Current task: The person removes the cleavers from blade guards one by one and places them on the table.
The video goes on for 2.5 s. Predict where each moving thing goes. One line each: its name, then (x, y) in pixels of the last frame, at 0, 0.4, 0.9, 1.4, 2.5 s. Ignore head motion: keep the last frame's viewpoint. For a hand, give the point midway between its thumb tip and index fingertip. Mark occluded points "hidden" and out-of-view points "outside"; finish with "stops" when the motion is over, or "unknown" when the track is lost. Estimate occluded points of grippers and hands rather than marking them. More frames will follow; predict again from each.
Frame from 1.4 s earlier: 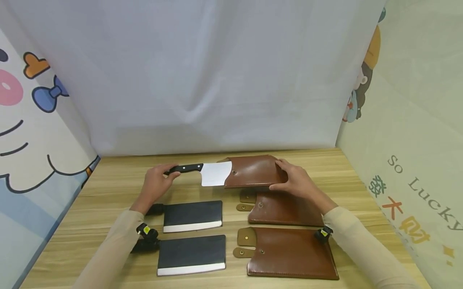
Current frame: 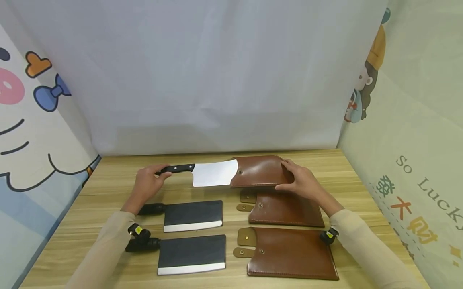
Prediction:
silver cleaver with black handle: (203, 173) (200, 173) (196, 172) (189, 170) (184, 181)
brown leather blade guard: (262, 172) (263, 172) (267, 170) (273, 166) (276, 169)
left hand: (172, 168) (169, 168) (165, 168) (158, 166) (153, 174)
right hand: (273, 172) (274, 172) (279, 170) (285, 168) (286, 168)

